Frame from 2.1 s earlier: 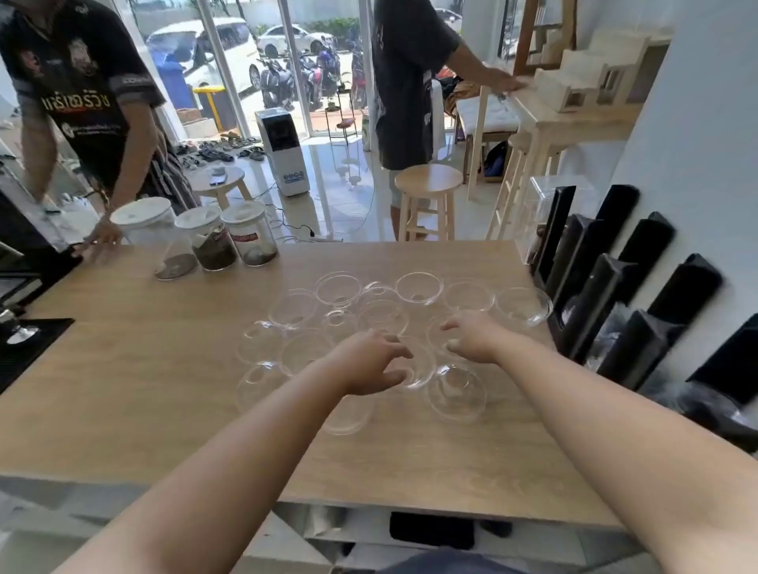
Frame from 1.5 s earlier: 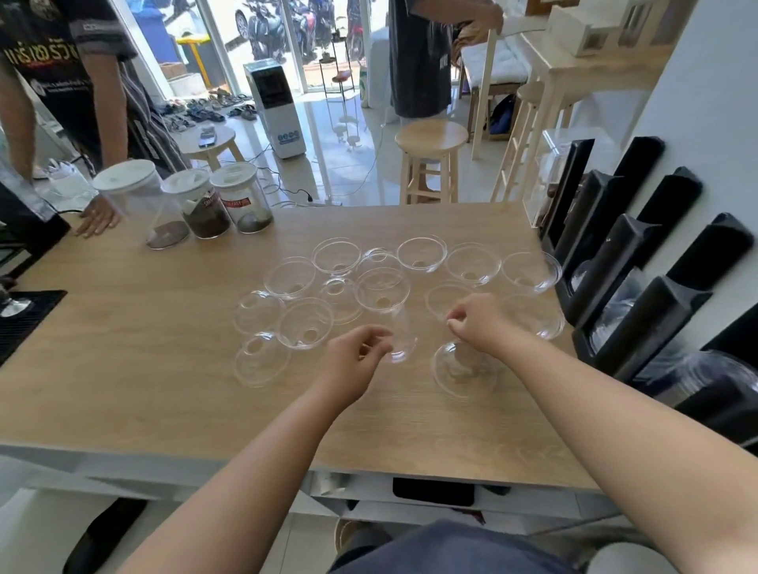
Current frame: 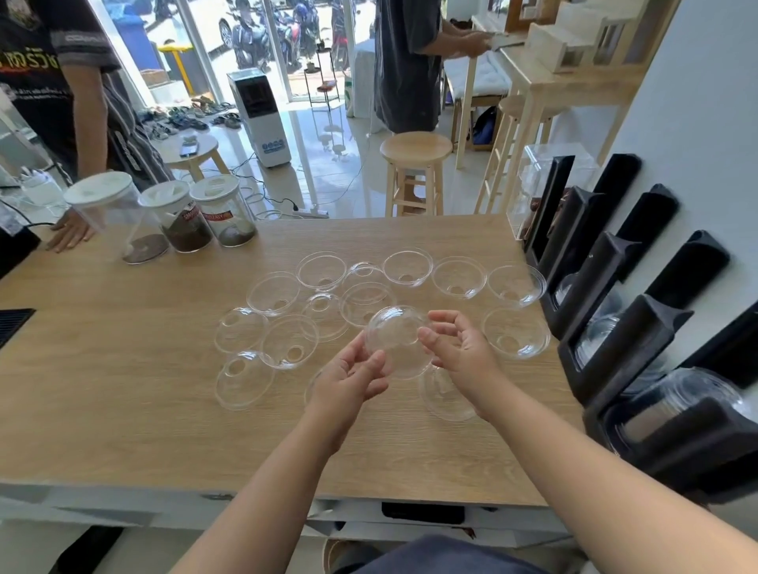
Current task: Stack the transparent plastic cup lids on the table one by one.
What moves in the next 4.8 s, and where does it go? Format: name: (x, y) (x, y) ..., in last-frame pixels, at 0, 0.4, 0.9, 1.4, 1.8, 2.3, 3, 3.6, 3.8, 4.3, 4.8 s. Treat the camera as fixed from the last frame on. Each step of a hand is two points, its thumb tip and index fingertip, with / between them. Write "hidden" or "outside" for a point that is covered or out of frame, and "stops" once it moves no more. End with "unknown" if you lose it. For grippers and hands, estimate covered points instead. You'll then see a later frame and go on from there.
clear plastic dome lid: (397, 342) (340, 364) (333, 388) (366, 385) hidden hidden hidden hidden hidden hidden hidden
clear plastic dome lid: (400, 340) (341, 361) (333, 387) (366, 384) (374, 381) (374, 381) hidden hidden hidden hidden hidden
clear plastic dome lid: (450, 391) (450, 391) (450, 391) (450, 391) (450, 391) (448, 382) (370, 382) (372, 383) hidden hidden hidden
clear plastic dome lid: (288, 341) (288, 341) (288, 341) (288, 341) (288, 341) (298, 352) (301, 396) (349, 369) (374, 377) stops
clear plastic dome lid: (516, 333) (516, 333) (516, 333) (516, 333) (516, 333) (516, 333) (516, 333) (516, 333) (516, 333) (480, 341) (445, 355)
left hand: (384, 355)/(373, 333) (322, 372)/(314, 349) (310, 406)/(301, 366) (336, 396)/(331, 366) (331, 391)/(328, 356) (298, 358)/(287, 329) (331, 411)/(272, 372) (376, 395)/(329, 342) (394, 403)/(353, 347) (355, 376)/(316, 337) (274, 393)/(240, 355)
right hand: (419, 329)/(426, 315) (357, 363)/(364, 336) (343, 396)/(354, 362) (372, 392)/(383, 351) (433, 390)/(430, 354) (434, 405)/(439, 357) (355, 409)/(349, 356) (399, 403)/(403, 336) (448, 371)/(447, 332) (477, 352)/(465, 334) (460, 349)/(465, 338)

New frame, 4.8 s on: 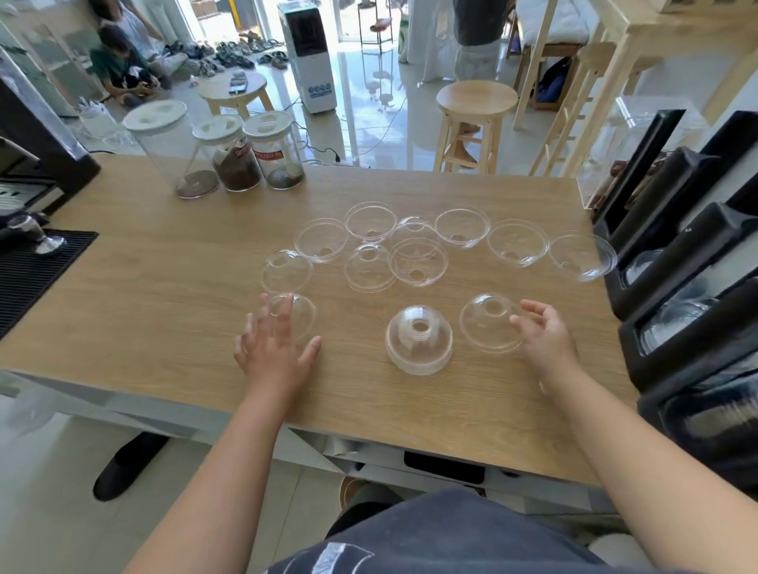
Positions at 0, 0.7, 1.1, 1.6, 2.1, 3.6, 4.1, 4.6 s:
clear plastic dome lid: (493, 322) (458, 308) (420, 336) hidden hidden hidden hidden hidden
clear plastic dome lid: (288, 320) (328, 328) (337, 306) (423, 332) (424, 337) (424, 337) hidden hidden
clear plastic dome lid: (370, 267) (370, 267) (370, 267) (370, 267) (370, 267) (365, 300) (352, 298) (404, 298)
clear plastic dome lid: (417, 262) (417, 262) (417, 262) (417, 262) (417, 262) (468, 296) (420, 330) (426, 333)
left hand: (317, 337)/(287, 297) (348, 344)/(324, 325) (357, 323)/(323, 292) (438, 356)/(415, 295) (409, 311)/(392, 277) (380, 323)/(349, 277) (372, 320)/(330, 274) (421, 329)/(386, 267)
right hand: (512, 316)/(517, 306) (439, 328)/(468, 277) (407, 360)/(420, 304) (456, 368)/(474, 298) (477, 306)/(466, 282) (453, 311)/(477, 270) (411, 352)/(424, 295) (440, 345)/(469, 285)

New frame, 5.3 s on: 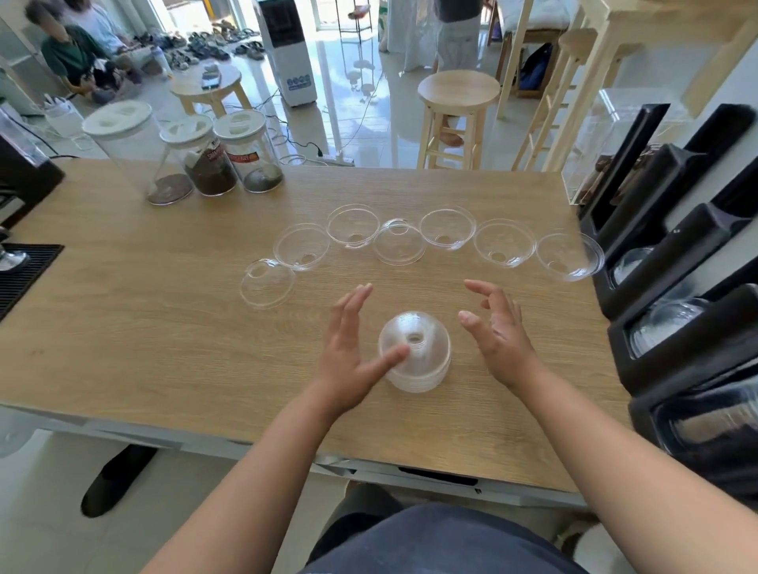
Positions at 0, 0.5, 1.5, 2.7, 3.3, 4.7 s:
clear plastic dome lid: (267, 282) (262, 280) (311, 302) (404, 332) hidden hidden
clear plastic dome lid: (399, 241) (392, 239) (384, 271) (421, 322) (419, 340) (419, 340)
clear plastic dome lid: (301, 246) (301, 246) (301, 246) (301, 246) (296, 263) (344, 299)
clear plastic dome lid: (570, 256) (570, 256) (570, 256) (570, 256) (566, 255) (488, 324)
left hand: (408, 347)/(373, 287) (278, 309)/(258, 277) (332, 331)/(306, 275) (362, 327)/(356, 272) (296, 297)/(307, 286) (355, 317)/(327, 270)
right hand: (461, 314)/(463, 284) (394, 263)/(395, 225) (376, 291)/(387, 250) (411, 350)/(424, 286) (511, 262)/(529, 239) (463, 333)/(501, 286)

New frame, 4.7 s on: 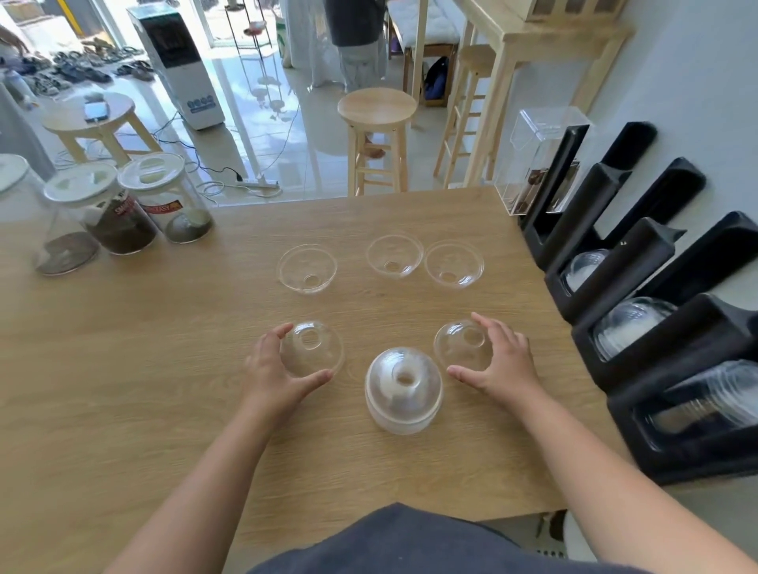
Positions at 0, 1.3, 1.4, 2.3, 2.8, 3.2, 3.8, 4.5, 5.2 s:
clear plastic dome lid: (311, 350) (402, 371) (407, 379) (407, 380) (407, 380) (407, 380) hidden hidden hidden
clear plastic dome lid: (307, 269) (307, 269) (307, 269) (298, 277) (309, 344) (318, 346) (308, 334) (406, 371) (401, 371)
clear plastic dome lid: (455, 264) (455, 264) (455, 264) (439, 284) (446, 325) (438, 323) (397, 371) hidden hidden
left hand: (332, 372)/(290, 324) (412, 410)/(387, 330) (414, 417)/(394, 337) (321, 315)/(321, 281) (328, 352)/(297, 310) (336, 372)/(311, 312) (330, 357)/(293, 301) (427, 418)/(408, 331) (421, 413)/(395, 331)
right hand: (448, 368)/(473, 312) (451, 399)/(451, 323) (464, 392)/(460, 323) (454, 291)/(450, 286) (456, 323)/(476, 311) (420, 341)/(450, 291) (392, 409)/(387, 333) (469, 328)/(478, 281) (408, 281)/(403, 261)

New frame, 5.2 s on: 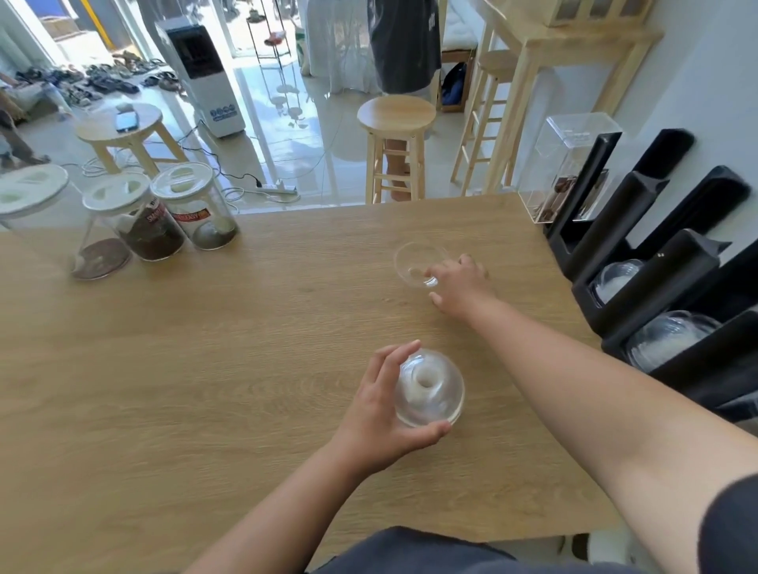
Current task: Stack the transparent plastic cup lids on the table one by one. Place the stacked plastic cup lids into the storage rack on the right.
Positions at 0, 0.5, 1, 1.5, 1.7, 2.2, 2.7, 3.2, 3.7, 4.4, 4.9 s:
stack of clear dome lids: (428, 389) (428, 389) (428, 389) (403, 370) (404, 372) (405, 374) (402, 381) (399, 386) (408, 373) outside outside
clear plastic dome lid: (423, 265) (414, 329) (401, 354) (402, 364) (404, 365) (406, 366) (401, 372) (400, 376) (410, 364) outside outside
left hand: (449, 427)/(422, 342) (425, 398)/(379, 323) (424, 406)/(382, 319) (420, 415)/(391, 327) (418, 423)/(388, 325) (413, 424)/(381, 328) (410, 433)/(380, 334) (401, 429)/(371, 334) (412, 430)/(381, 327) outside/(745, 135) outside
right hand: (431, 290)/(426, 270) (452, 326)/(438, 313) (435, 337)/(432, 330) (412, 403)/(422, 330) (407, 413)/(422, 329) (408, 426)/(417, 333) (402, 431)/(414, 336) (414, 382)/(413, 338) (429, 371)/(423, 328) outside outside

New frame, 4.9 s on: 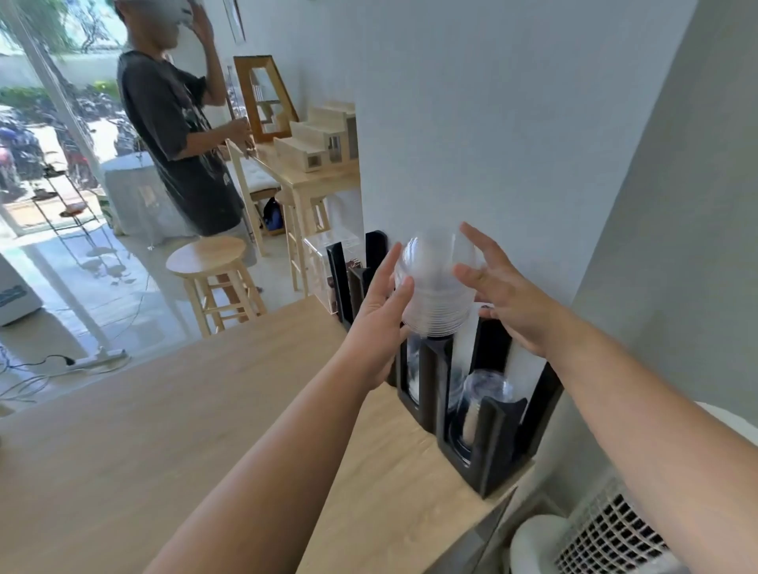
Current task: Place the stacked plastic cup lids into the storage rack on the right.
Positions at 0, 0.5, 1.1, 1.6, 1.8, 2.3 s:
stack of clear dome lids: (437, 284) (433, 292) (431, 312) (433, 327) (434, 333) (426, 339)
clear plastic dome lid: (438, 264) (434, 273) (431, 305) (433, 321) (434, 327) (426, 332)
left hand: (410, 276)/(404, 241) (413, 289)/(403, 257) (420, 317)/(401, 285) (401, 353)/(389, 334) (407, 360)/(390, 345) (404, 365)/(388, 327)
right hand: (451, 260)/(454, 219) (445, 276)/(442, 242) (427, 321)/(436, 273) (433, 317)/(434, 305) (438, 324)/(434, 304) (436, 333)/(425, 315)

